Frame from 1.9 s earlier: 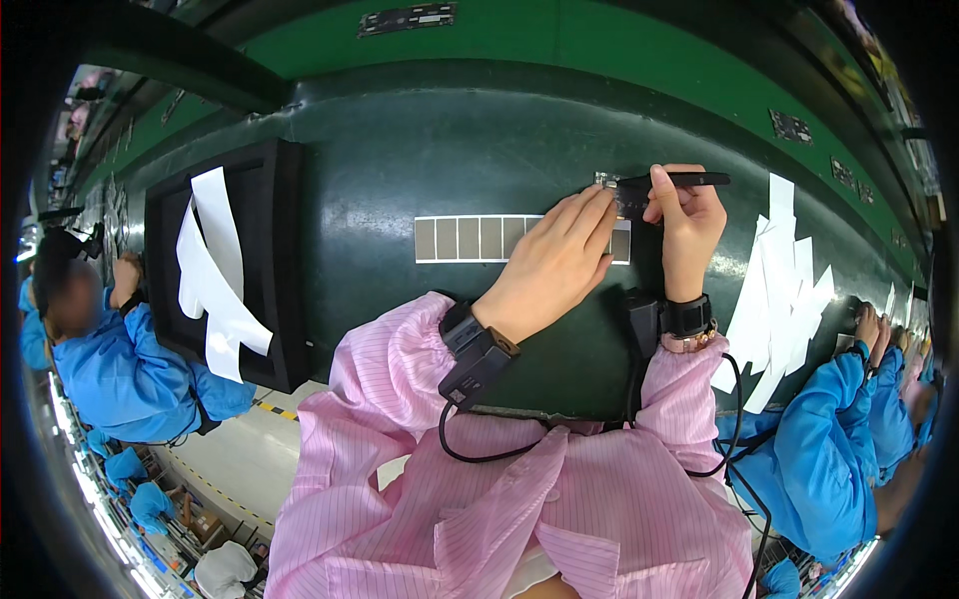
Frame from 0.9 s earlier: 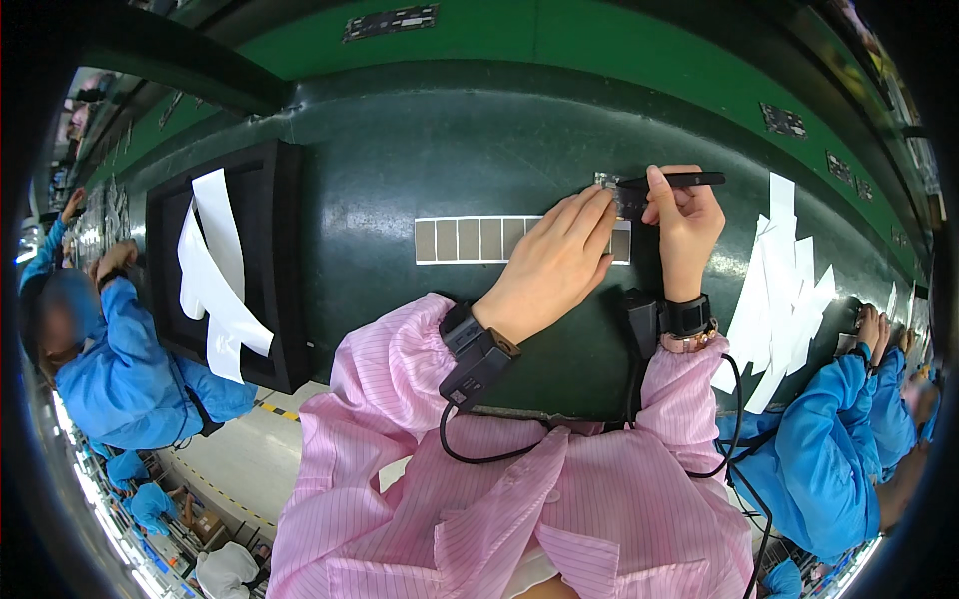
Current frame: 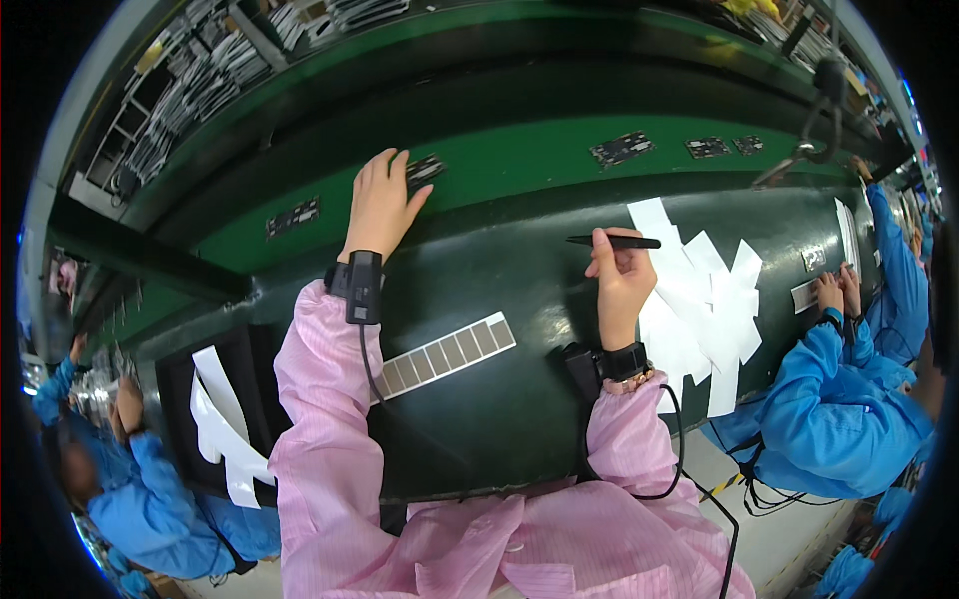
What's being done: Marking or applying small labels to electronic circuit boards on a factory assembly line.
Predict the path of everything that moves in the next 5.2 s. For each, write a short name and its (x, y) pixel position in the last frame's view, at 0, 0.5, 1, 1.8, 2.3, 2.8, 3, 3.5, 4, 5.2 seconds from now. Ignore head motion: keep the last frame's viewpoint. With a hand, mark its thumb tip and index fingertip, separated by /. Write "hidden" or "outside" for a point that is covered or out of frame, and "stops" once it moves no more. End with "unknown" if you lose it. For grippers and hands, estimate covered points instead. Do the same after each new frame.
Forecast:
black tweezers: (616, 241) (664, 238) (649, 239) (550, 289) (531, 293) (533, 294) (533, 292) (531, 264) stops
black circuit board: (415, 174) (383, 174) stops
black circuit board: (620, 148) (617, 150) (550, 202) (504, 270) stops
white strip of gray labels: (442, 356) (442, 356) (442, 356) (439, 353) (422, 345) (418, 348) (417, 347) (412, 350) stops
left hand: (433, 188)/(416, 155) (601, 165)/(589, 132) (525, 221)/(512, 191) (512, 382)/(507, 345) (506, 375)/(496, 332) (507, 373)/(496, 330) (507, 368)/(498, 329) (505, 361)/(500, 330) (504, 355)/(489, 315) (503, 353)/(489, 314)
right hand: (598, 234)/(603, 234) (649, 224)/(648, 226) (627, 226)/(630, 227) (527, 291)/(534, 289) (510, 299)/(517, 292) (512, 297)/(518, 294) (512, 296)/(517, 293) (515, 269)/(520, 266) (516, 266)/(518, 264) (508, 262)/(512, 260)

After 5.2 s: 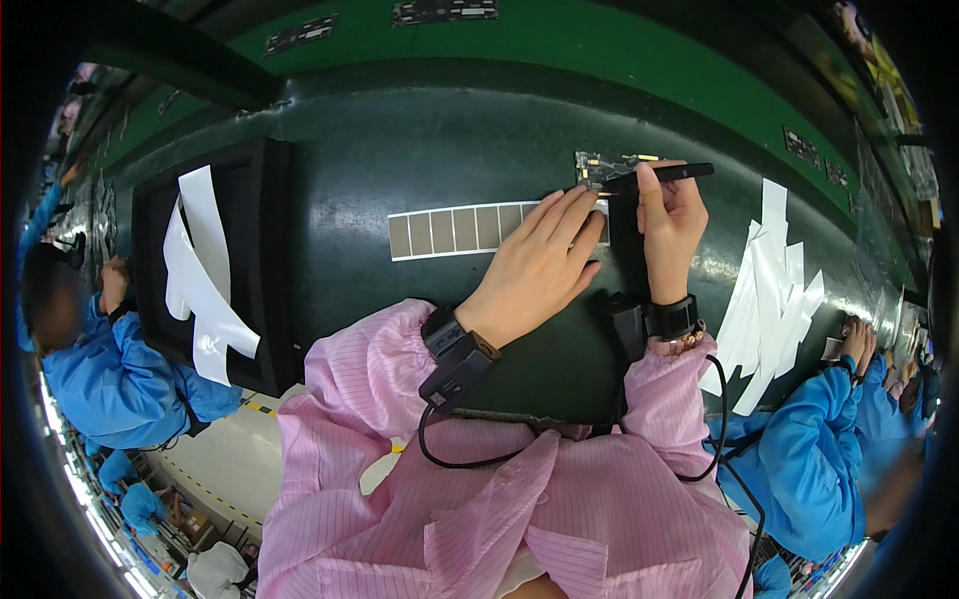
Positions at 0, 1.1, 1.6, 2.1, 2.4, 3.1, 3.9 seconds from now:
black tweezers: (658, 177) (664, 178) (674, 178) (657, 177) (660, 176) (653, 175) (650, 218)
left hand: (593, 266)/(599, 216) (592, 264)/(600, 216) (586, 261)/(596, 206) (579, 265)/(594, 212) (577, 267)/(591, 213) (578, 264)/(590, 212) (582, 286)/(607, 232)
right hand: (640, 168)/(640, 167) (647, 170)/(646, 166) (657, 169)/(655, 169) (639, 170)/(638, 173) (641, 169)/(640, 172) (632, 169)/(632, 172) (624, 215)/(629, 211)

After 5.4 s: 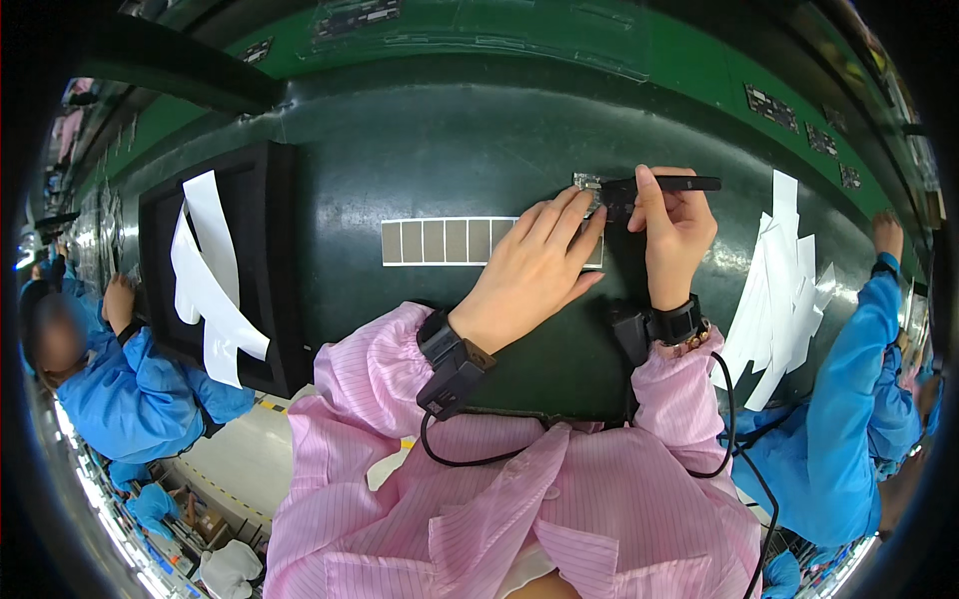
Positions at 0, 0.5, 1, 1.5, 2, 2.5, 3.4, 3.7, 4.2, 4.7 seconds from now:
black tweezers: (662, 184) (656, 183) (648, 182) (770, 203) (789, 218) (764, 205) (759, 200) (762, 203) (753, 202) (778, 213)
black circuit board: (617, 196) (615, 198) (611, 198) (662, 201) (692, 42) stops
black circuit board: (770, 106) (770, 106) (770, 106) (770, 106) (770, 106) (770, 106) (770, 106) (770, 106) (770, 106) (741, 88)
clear plastic tray: (487, 30) (487, 30) (487, 30) (487, 30) (487, 30) outside outside outside outside outside
left hand: (593, 274)/(601, 212) (591, 275)/(600, 213) (593, 273)/(597, 207) (641, 211)/(665, 172) (664, 40)/outside (346, 24)/(307, 24) outside outside outside (703, 86)/(698, 46)
right hand: (639, 173)/(642, 175) (631, 173)/(636, 176) (627, 173)/(632, 175) (763, 187)/(760, 185) (784, 199)/(778, 198) (754, 190)/(752, 188) (751, 185)/(747, 184) (751, 185)/(748, 184) (745, 187)/(740, 188) (772, 195)/(766, 196)

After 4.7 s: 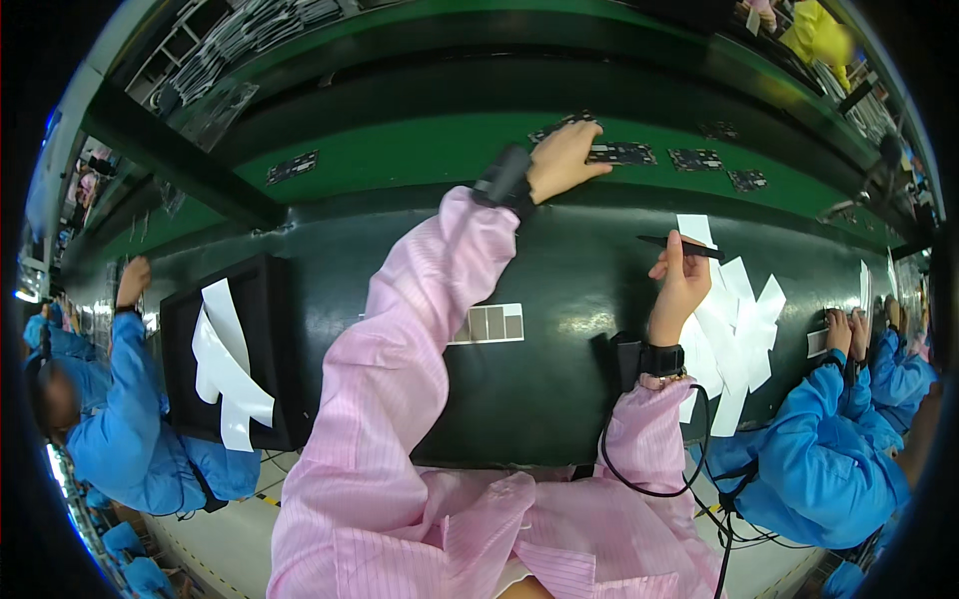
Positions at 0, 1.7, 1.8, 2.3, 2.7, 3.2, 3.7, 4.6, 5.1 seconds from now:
black tweezers: (683, 247) (575, 280) (575, 283) (577, 285) (577, 284) (567, 267) (556, 270) (576, 282) (570, 284)
black circuit board: (619, 154) (539, 267) stops
white strip of gray labels: (477, 323) (455, 317) stops
left hand: (601, 163)/(592, 129) (535, 373)/(531, 313) (537, 372)/(530, 314) (536, 374)/(533, 315) (537, 369)/(534, 315) (530, 357)/(531, 307) (518, 347)/(515, 305) (523, 352)/(528, 304) unknown
right hand: (671, 234)/(669, 237) (559, 280)/(564, 276) (556, 285)/(561, 280) (557, 286)/(561, 283) (556, 285)/(562, 283) (548, 265)/(553, 263) (537, 266)/(542, 265) (558, 282)/(563, 281) (551, 285)/(556, 283)

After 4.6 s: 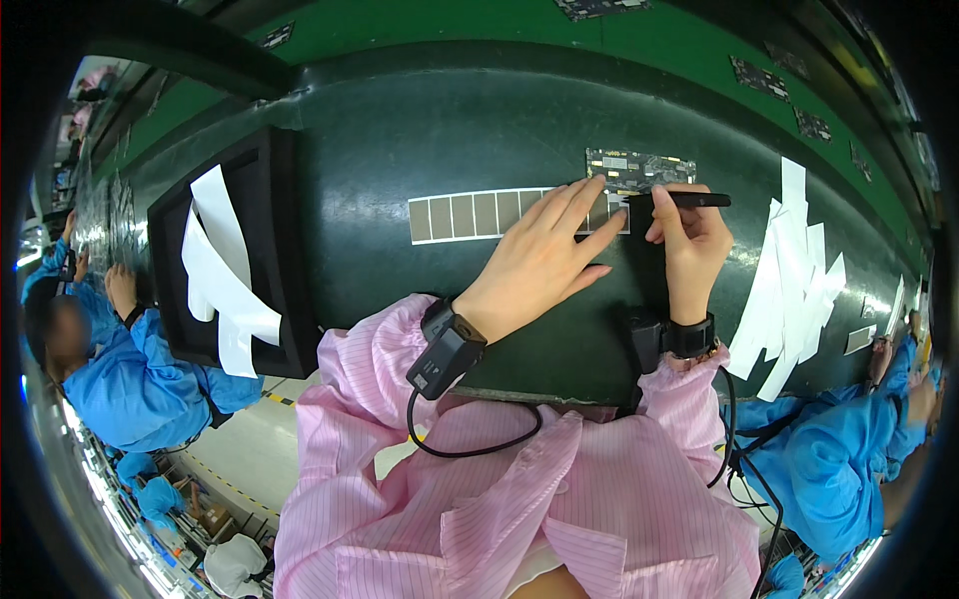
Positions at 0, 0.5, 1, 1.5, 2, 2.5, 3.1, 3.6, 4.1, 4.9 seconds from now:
black tweezers: (676, 199) (669, 199) (670, 198) (681, 192) (664, 143) (658, 148) (651, 147) (750, 171) (757, 170) (759, 175)
black circuit board: (640, 172) (640, 172) (640, 172) (640, 172) (624, 173) (620, 175) (617, 169) (657, 178) (571, 12) (566, 5)
black circuit board: (760, 76) (760, 76) (760, 76) (760, 76) (760, 76) (760, 76) (760, 76) (760, 76) (760, 76) (667, 158)
right hand: (656, 193)/(659, 193) (647, 194)/(652, 193) (648, 194)/(652, 190) (657, 184)/(661, 184) (643, 134)/(644, 138) (638, 139)/(639, 143) (629, 146)/(633, 143) (741, 156)/(738, 152) stops

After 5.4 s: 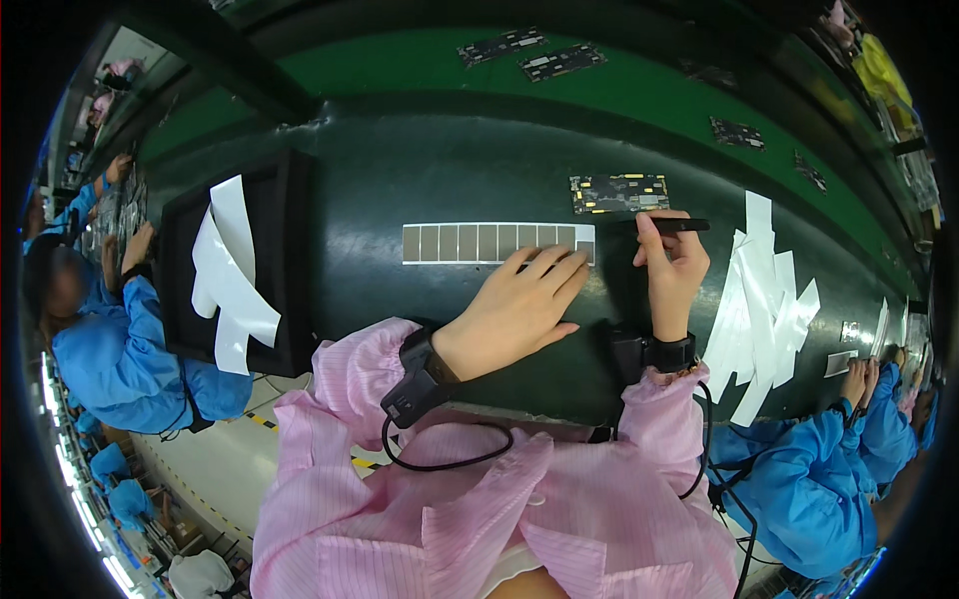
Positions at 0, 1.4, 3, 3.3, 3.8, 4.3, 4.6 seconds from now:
black tweezers: (664, 225) (648, 218) hidden (645, 189) (645, 189) (654, 207) (630, 216)
left hand: (573, 323)/(586, 270) (580, 297)/(589, 252) (585, 278)/(591, 231) (585, 278)/(591, 231) (585, 275)/(591, 231) (585, 284)/(591, 239) (581, 298)/(586, 254)

